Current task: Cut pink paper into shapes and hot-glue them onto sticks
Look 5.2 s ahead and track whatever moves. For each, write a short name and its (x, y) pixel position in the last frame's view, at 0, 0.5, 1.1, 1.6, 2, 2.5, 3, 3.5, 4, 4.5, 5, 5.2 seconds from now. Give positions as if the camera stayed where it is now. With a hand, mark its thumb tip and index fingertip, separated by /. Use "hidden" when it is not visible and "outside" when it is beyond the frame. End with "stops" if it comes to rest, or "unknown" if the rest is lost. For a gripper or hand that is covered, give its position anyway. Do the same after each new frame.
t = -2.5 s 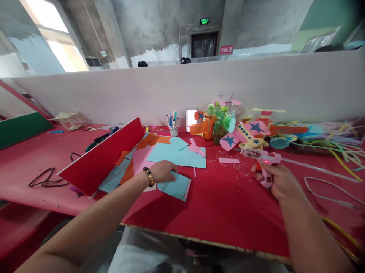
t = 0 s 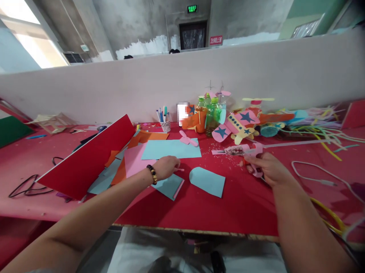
pink hot glue gun: (249, 152) (251, 150) (250, 149) (250, 149) (249, 148) (249, 149) (249, 149) (248, 150) (245, 151) (243, 153) (222, 162) (222, 161)
rounded light blue paper piece: (170, 186) (170, 186) (170, 186) (170, 186) (170, 186) (170, 186) (170, 186) (170, 186) (170, 186) (175, 195) (173, 185) (163, 178)
thin pink paper strip: (180, 169) (216, 179) (213, 175) (216, 185) (212, 188) (211, 183) (211, 178) (211, 178) (213, 176) (213, 176) hidden hidden
left hand: (177, 167)/(177, 169) (211, 184)/(217, 185) (210, 175)/(213, 177) (204, 184)/(216, 187) (208, 188)/(212, 190) (205, 180)/(208, 177) (206, 183)/(212, 185) (211, 184)/(209, 185) (199, 179)/(206, 168) (170, 177)/(172, 177) (166, 170)/(169, 172) (159, 164)/(161, 164)
right hand: (245, 156)/(245, 162) (245, 154)/(245, 159) (245, 154)/(245, 159) (245, 154)/(245, 159) (244, 154)/(244, 159) (244, 154)/(244, 159) (244, 154)/(243, 159) (244, 154)/(243, 159) (241, 155)/(240, 160) (239, 158)/(238, 162) (220, 167)/(217, 168) (220, 166)/(217, 168)

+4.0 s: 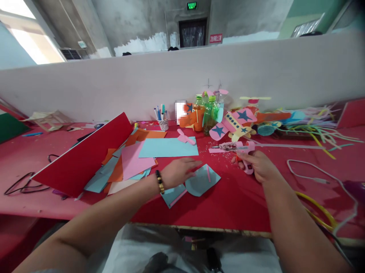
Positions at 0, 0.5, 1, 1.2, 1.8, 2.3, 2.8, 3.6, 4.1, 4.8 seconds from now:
pink hot glue gun: (241, 149) (238, 151) (218, 160) (218, 160) (229, 152) (227, 154) (231, 152) (229, 157) (226, 158) (224, 159)
rounded light blue paper piece: (173, 195) (172, 193) (169, 183) (160, 176) (159, 173) stops
rounded light blue paper piece: (202, 181) (202, 181) (200, 175) (200, 175) (212, 171) (211, 169) (208, 169) (195, 171) stops
thin pink paper strip: (208, 174) (208, 174) hidden hidden hidden hidden (216, 168) (207, 170) stops
left hand: (195, 177)/(202, 166) (166, 175)/(169, 175) (163, 168)/(165, 170) (155, 162)/(157, 163) (211, 175)/(213, 177) (216, 174)/(213, 175) (216, 176)/(217, 176) (203, 180)/(209, 176) stops
right hand: (237, 153)/(236, 159) (234, 156)/(234, 160) (215, 165)/(213, 167) (215, 164)/(213, 166) (224, 155)/(222, 156) (222, 156)/(221, 157) (226, 153)/(225, 155) (227, 163)/(228, 165) (222, 162)/(221, 163) (221, 163)/(221, 164)

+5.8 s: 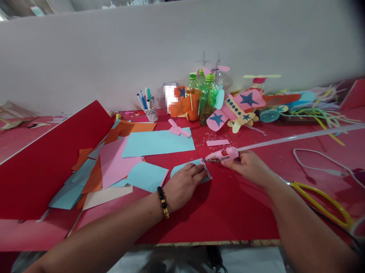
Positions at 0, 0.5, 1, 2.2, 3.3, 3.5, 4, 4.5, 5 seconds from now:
pink hot glue gun: (226, 155) (228, 158) (231, 162) (224, 155) (234, 168) (238, 159) (249, 143) (246, 146) (243, 147)
right hand: (223, 161)/(218, 158) (225, 164)/(220, 160) (230, 169)/(225, 168) (222, 162)/(219, 160) (233, 176)/(228, 173) (236, 165)/(236, 169) (244, 144)/(246, 148) (239, 153)/(245, 152) (240, 151)/(249, 159)

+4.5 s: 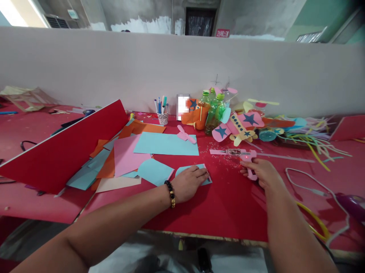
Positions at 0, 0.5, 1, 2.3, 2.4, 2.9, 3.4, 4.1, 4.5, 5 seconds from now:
left hand: (201, 183)/(210, 177) (202, 184)/(210, 177) (202, 184)/(210, 176) (202, 183)/(210, 176) (201, 182)/(209, 177) (201, 182)/(208, 178) (201, 182)/(209, 178) (202, 183)/(208, 178) (202, 183)/(209, 176) (180, 155)/(184, 152)
right hand: (239, 163)/(243, 163) (239, 162)/(247, 170) (239, 163)/(244, 169) (211, 178)/(217, 180) (212, 177)/(216, 180) (212, 178)/(216, 179) (212, 178)/(217, 180) (211, 177)/(217, 180) (211, 178)/(216, 180) (212, 174)/(216, 177)

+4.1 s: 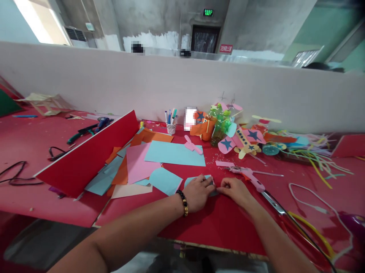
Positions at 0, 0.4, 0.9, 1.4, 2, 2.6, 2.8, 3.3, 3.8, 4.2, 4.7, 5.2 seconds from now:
rounded light blue paper piece: (165, 181) (165, 181) (165, 181) (168, 186) (163, 176) (178, 191) (184, 191) (160, 193) (162, 164) stops
rounded light blue paper piece: (200, 182) (200, 182) (200, 182) (201, 187) (201, 189) (203, 191) (191, 194) (167, 194) (167, 166) stops
long pink paper propeller shape: (193, 145) (193, 145) (193, 145) (193, 145) (193, 145) (193, 145) (193, 145) (193, 145) (193, 145) (190, 143) (190, 143) (188, 154)
small rounded pink paper piece: (189, 146) (189, 146) (189, 146) (189, 146) (189, 146) (189, 146) (189, 146) (189, 146) (189, 146) (189, 147) (188, 148) (178, 157)
left hand: (210, 194)/(215, 189) (210, 194)/(217, 187) (192, 166)/(194, 164) (168, 185)/(171, 175) (168, 169)/(163, 171) (185, 183)/(182, 181) (192, 185)/(190, 182) (171, 181)/(163, 182) (168, 159)/(168, 147) (165, 158)/(165, 145) (163, 155)/(164, 144) (171, 157)/(171, 150)
right hand: (218, 188)/(224, 191) (218, 189)/(223, 191) (220, 185)/(223, 189) (212, 184)/(209, 177) (216, 187)/(213, 183) (207, 181)/(205, 180) (197, 176)/(196, 177) (210, 185)/(213, 189) (204, 161)/(202, 158) (190, 151)/(192, 143) (190, 150)/(191, 147) (185, 158)/(186, 157)

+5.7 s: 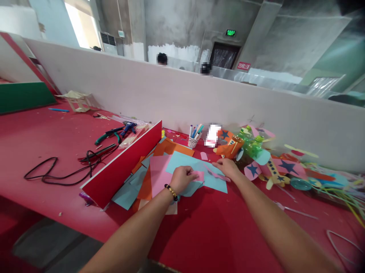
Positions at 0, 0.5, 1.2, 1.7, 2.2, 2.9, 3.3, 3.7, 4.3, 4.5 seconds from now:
small rounded pink paper piece: (198, 177) (195, 177) (205, 198) (247, 251) (231, 235) (231, 237) (231, 234) (231, 223) (231, 205) (231, 205)
small rounded pink paper piece: (204, 156) (202, 155) (230, 200) (260, 232) (239, 236) (238, 239) (238, 237) (237, 225) (237, 208) (237, 208)
left hand: (198, 175)/(190, 179) (201, 178)/(191, 179) (211, 197)/(204, 188) (235, 231)/(231, 233) (213, 217)/(226, 215) (220, 252)/(226, 240) (226, 255)/(232, 238) (228, 241)/(232, 225) (227, 220)/(230, 209) (227, 220)/(230, 210)
right hand: (211, 164)/(216, 169) (202, 155)/(205, 154) (227, 200)/(227, 192) (252, 234)/(251, 216) (235, 238)/(232, 229) (242, 251)/(231, 236) (238, 254)/(230, 237) (236, 241)/(229, 225) (235, 220)/(229, 207) (236, 220)/(229, 207)

